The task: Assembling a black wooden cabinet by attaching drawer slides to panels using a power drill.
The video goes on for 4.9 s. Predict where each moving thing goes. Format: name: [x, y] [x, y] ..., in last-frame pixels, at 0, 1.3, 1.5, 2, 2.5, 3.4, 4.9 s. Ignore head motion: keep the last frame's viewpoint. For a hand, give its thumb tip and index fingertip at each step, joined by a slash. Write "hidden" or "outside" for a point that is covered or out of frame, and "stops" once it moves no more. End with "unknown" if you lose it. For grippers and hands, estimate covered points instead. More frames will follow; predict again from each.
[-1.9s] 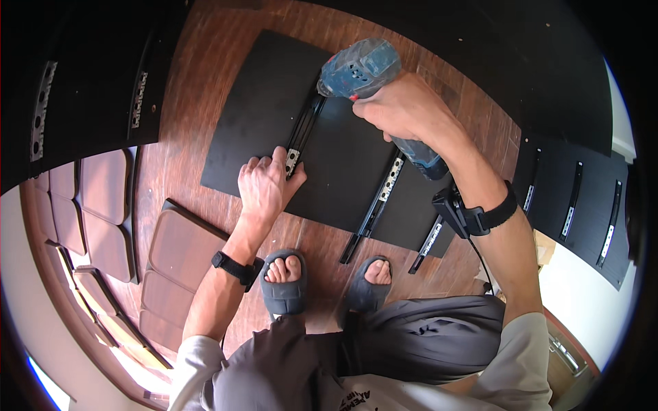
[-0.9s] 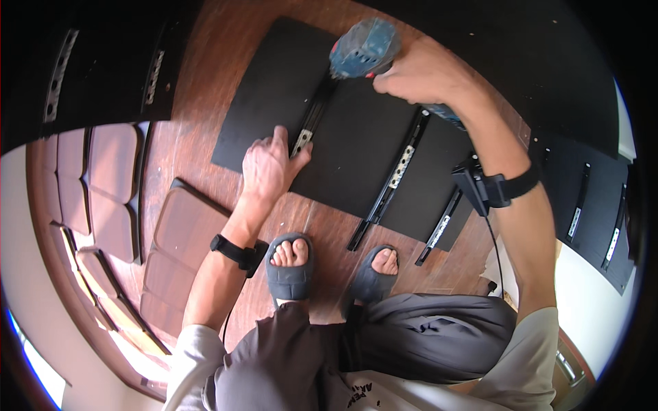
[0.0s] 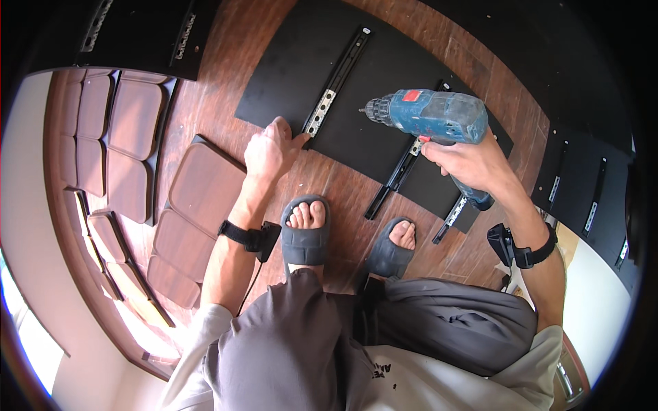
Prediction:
blue cordless power drill: [440, 121] [412, 151] [409, 154] [403, 155] [388, 137] [338, 142] [329, 144]
small screw: hidden hidden [322, 156] [321, 164] [317, 127] hidden hidden
left hand: [306, 136]/[283, 140] [303, 169]/[313, 158] [307, 167]/[316, 160] [303, 168]/[311, 160] [309, 152]/[288, 133] [318, 150]/[299, 138] [316, 148]/[297, 141]
right hand: [429, 145]/[427, 136] [397, 179]/[400, 177] [395, 184]/[394, 185] [394, 187]/[393, 189] [384, 163]/[383, 155] [360, 150]/[375, 145] [361, 148]/[369, 141]

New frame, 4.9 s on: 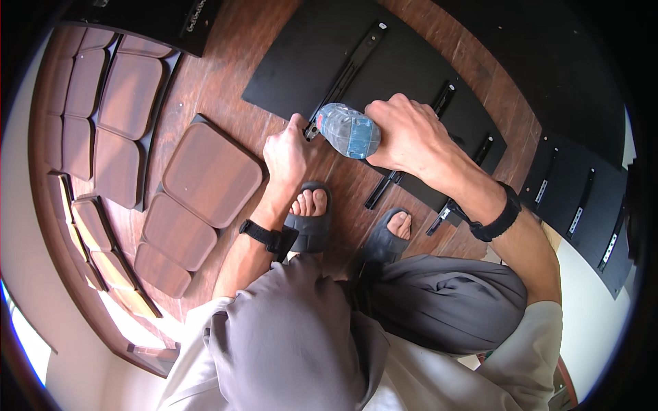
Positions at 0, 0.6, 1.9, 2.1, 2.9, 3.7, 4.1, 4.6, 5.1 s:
blue cordless power drill: [352, 133] [344, 129] [452, 252] stops
black cabinet panel with drawer slides: [391, 87] [391, 87] [391, 87] [391, 87] [391, 87] [434, 126] [436, 124] [481, 125] [509, 152]
black metal drawer slide: [345, 79] [346, 74] [326, 80] [326, 80] [318, 59] [303, 64] [304, 65] [332, 24] [359, 55]
left hand: [321, 136]/[302, 127] [318, 131]/[300, 121] [271, 166]/[265, 145] [273, 153]/[269, 133] [277, 123]/[285, 97] [247, 64]/[233, 55] [253, 47]/[235, 53] outside/[249, 11] [252, 52]/[256, 49]
right hand: [375, 139]/[382, 133] [376, 132]/[376, 125] [431, 259]/[447, 259] [421, 258]/[437, 257] [415, 228]/[448, 207] [460, 200]/[457, 200] [468, 191]/[459, 200] [515, 189]/[500, 198] [562, 221]/[551, 221]

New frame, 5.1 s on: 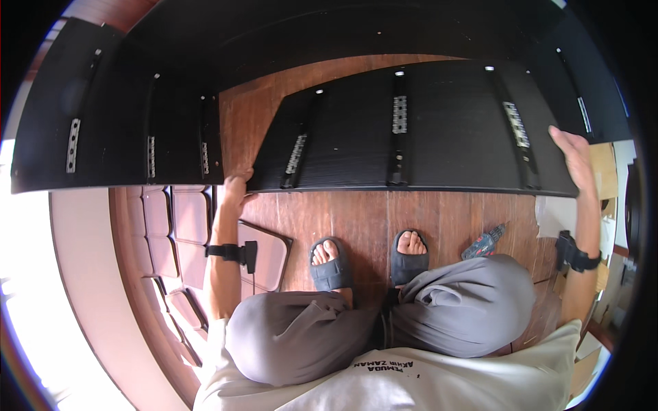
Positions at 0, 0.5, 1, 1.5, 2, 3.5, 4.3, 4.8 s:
black cabinet panel with drawer slides: [401, 128] [471, 113] [536, 71] [203, 249] [287, 90] [265, 109] [271, 97] [255, 79]
black metal drawer slide: [301, 141] [371, 139] [422, 146] [387, 142] [373, 141] [363, 135] [359, 132] [365, 119]
left hand: [248, 171]/[252, 167] [339, 173]/[342, 172] [339, 138]/[342, 123] unknown

